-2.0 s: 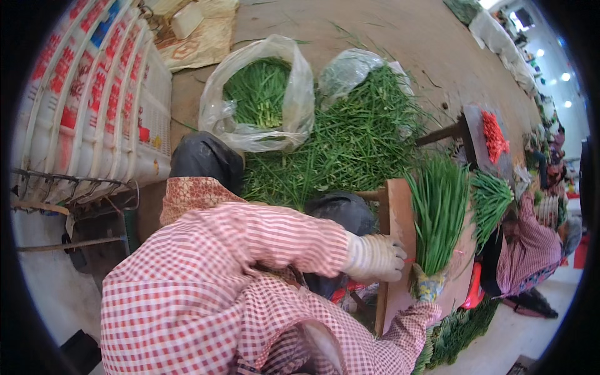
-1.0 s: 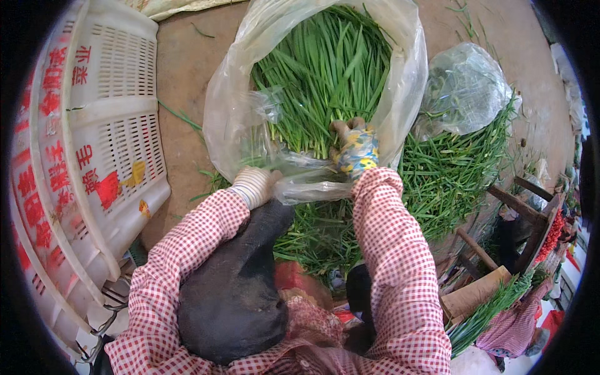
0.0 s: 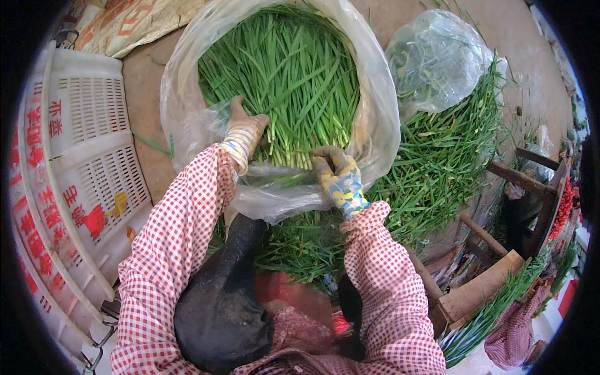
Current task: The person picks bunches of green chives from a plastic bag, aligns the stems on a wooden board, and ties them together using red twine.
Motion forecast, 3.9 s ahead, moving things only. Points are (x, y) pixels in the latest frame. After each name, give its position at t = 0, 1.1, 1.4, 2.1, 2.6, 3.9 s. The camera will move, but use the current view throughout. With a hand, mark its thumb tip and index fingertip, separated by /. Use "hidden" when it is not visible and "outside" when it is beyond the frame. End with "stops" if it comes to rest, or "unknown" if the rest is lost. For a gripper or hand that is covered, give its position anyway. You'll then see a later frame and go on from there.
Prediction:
handful of green chives: (267, 98) (255, 103) (238, 97) (275, 122) (274, 119) hidden
clear plastic bag of chives: (279, 103) (253, 112) stops
left hand: (263, 119)/(241, 99) (262, 144)/(265, 133) (222, 140)/(232, 130) (264, 158)/(258, 142) (255, 137)/(256, 139) unknown
right hand: (317, 158)/(317, 152) (288, 158)/(289, 141) (313, 147)/(312, 138) (272, 164)/(268, 147) (266, 170)/(265, 152) outside/(320, 361)

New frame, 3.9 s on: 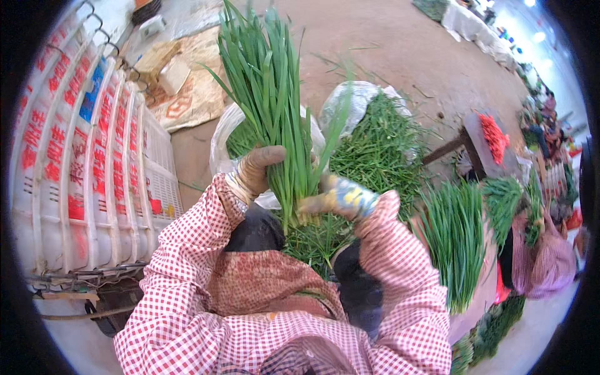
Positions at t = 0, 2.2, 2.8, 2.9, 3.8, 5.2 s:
handful of green chives: (277, 122) (427, 200) (355, 174) (347, 169) (338, 179) (327, 171)
left hand: (283, 151)/(306, 134) (427, 219)/(439, 179) (372, 155)/(375, 138) (356, 144)/(359, 126) (342, 157)/(347, 152) (348, 169)/(352, 167)
right hand: (299, 208)/(294, 181) (430, 139)/(449, 107) (380, 257)/(385, 235) (371, 260)/(374, 241) (365, 243)/(371, 235) (360, 227)/(363, 218)

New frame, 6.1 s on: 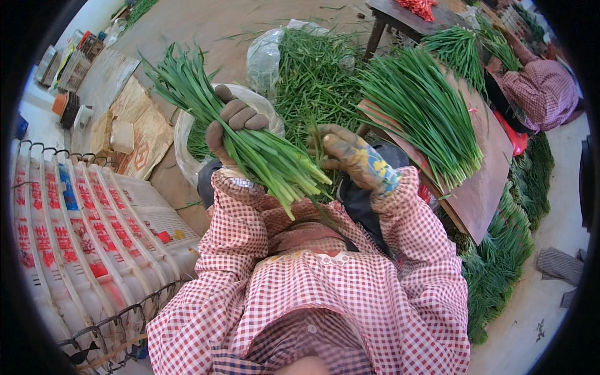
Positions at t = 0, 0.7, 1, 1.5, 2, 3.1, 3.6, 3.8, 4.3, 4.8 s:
handful of green chives: (234, 131) (221, 116) (163, 115) (215, 81) (258, 16) (440, 133) (453, 130) (453, 130) hidden hidden
large bundle of green chives: (424, 112) (424, 112) (424, 112) (424, 112) (424, 112) (424, 112) (417, 110) (409, 106) (411, 112) (414, 107)
left hand: (212, 127)/(223, 88) (205, 96)/(210, 80) (139, 105)/(140, 88) (245, 79)/(249, 77) (304, 84)/(315, 78) (397, 90)/(408, 87) (401, 155)/(439, 121) (416, 156)/(459, 146) (415, 152)/(452, 131) (416, 157)/(453, 131)
right hand: (329, 139)/(315, 131) (293, 147)/(296, 142) (333, 188)/(334, 172) (281, 154)/(299, 90) (331, 77)/(333, 52) (442, 191)/(448, 159) (456, 154)/(457, 150) (452, 141)/(448, 148) (439, 200)/(456, 190) (461, 171)/(473, 165)

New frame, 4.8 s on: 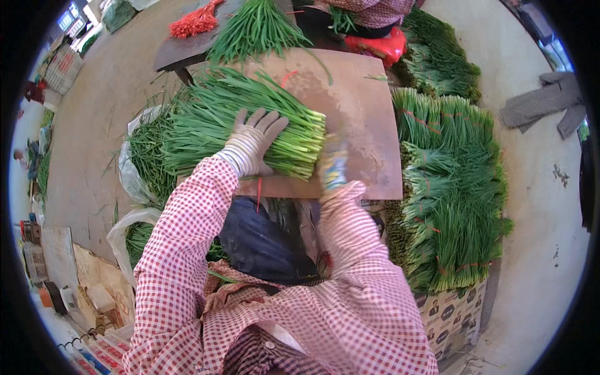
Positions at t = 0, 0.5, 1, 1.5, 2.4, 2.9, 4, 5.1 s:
large bundle of green chives: (246, 124) (236, 131) (230, 131) (230, 131) (238, 142) (237, 141) (239, 139) (231, 143)
strand of red twine: (287, 79) (287, 79) (287, 79) (287, 79) (285, 100) (262, 115) (267, 155) (277, 138)
left hand: (268, 172)/(282, 118) (277, 172)/(283, 121) (282, 168)/(281, 110) (272, 156)/(287, 110) (268, 169)/(274, 118) (265, 167)/(271, 118) (266, 171)/(272, 111) (269, 169)/(274, 114)
right hand: (321, 143)/(332, 124) (277, 115)/(292, 106) (287, 166)/(300, 140) (289, 161)/(288, 119) (299, 91)/(294, 83) (276, 111)/(277, 109) (281, 169)/(280, 161) (287, 131)/(292, 118)

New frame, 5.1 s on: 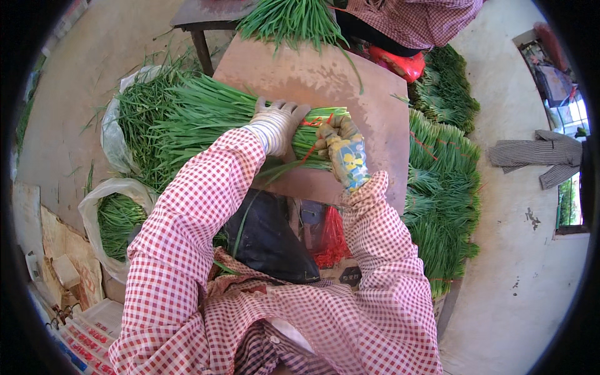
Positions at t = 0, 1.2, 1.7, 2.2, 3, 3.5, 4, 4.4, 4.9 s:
large bundle of green chives: (253, 127) (249, 129) (247, 131) (249, 124) (264, 123) (272, 120) (329, 101) (258, 54) (258, 131)
strand of red twine: (314, 136) (323, 139) (303, 144) (308, 140) (315, 143) (312, 146) (343, 188) (333, 135) (308, 141)
left hand: (289, 162)/(303, 107) (301, 165)/(313, 110) (298, 163)/(307, 111) (296, 163)/(312, 106) (288, 157)/(299, 111) (290, 153)/(294, 112) (331, 168)/(311, 119) (296, 139)/(297, 116) (321, 169)/(326, 104)
right hand: (320, 130)/(324, 117) (327, 130)/(333, 119) (307, 120)/(305, 117) (329, 104)/(324, 107) (340, 103)/(338, 104) (309, 155)/(314, 132) (322, 177)/(320, 135) (305, 143)/(306, 109) (318, 139)/(316, 119)

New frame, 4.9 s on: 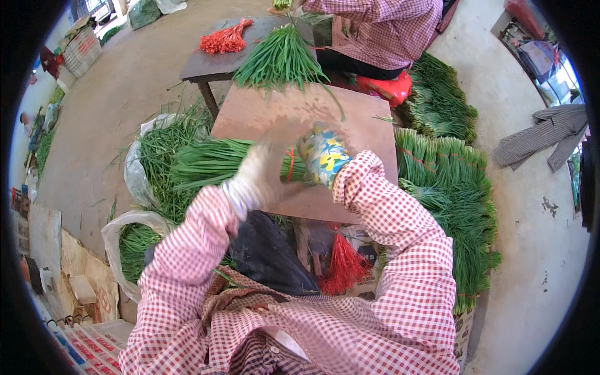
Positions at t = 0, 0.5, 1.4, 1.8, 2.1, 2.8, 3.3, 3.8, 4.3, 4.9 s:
large bundle of green chives: (253, 161) (251, 171) (350, 198) (438, 279) (437, 275) (429, 261) (429, 261) (429, 261) (429, 261) hidden
strand of red twine: (291, 164) (317, 185) (372, 230) (437, 313) (429, 300) (425, 298) (425, 298) (425, 298) hidden hidden
strand of red twine: hidden hidden hidden hidden hidden hidden hidden hidden (358, 257) (311, 198)
left hand: (304, 186)/(298, 130) (291, 190)/(295, 150) (345, 226)/(362, 180) (374, 260)/(398, 235) (335, 225)/(352, 202) (359, 216)/(387, 200) (363, 220)/(379, 201) (363, 223)/(383, 201) (303, 196)/(312, 171) (166, 269)/(152, 250)
right hand: (306, 164)/(304, 147) (308, 158)/(298, 160) (332, 258)/(330, 238) (431, 305)/(426, 287) (403, 297)/(407, 296) (333, 300)/(335, 300) (334, 294)/(335, 295) (346, 311)/(348, 308) (366, 262)/(358, 257) (302, 145)/(310, 125)

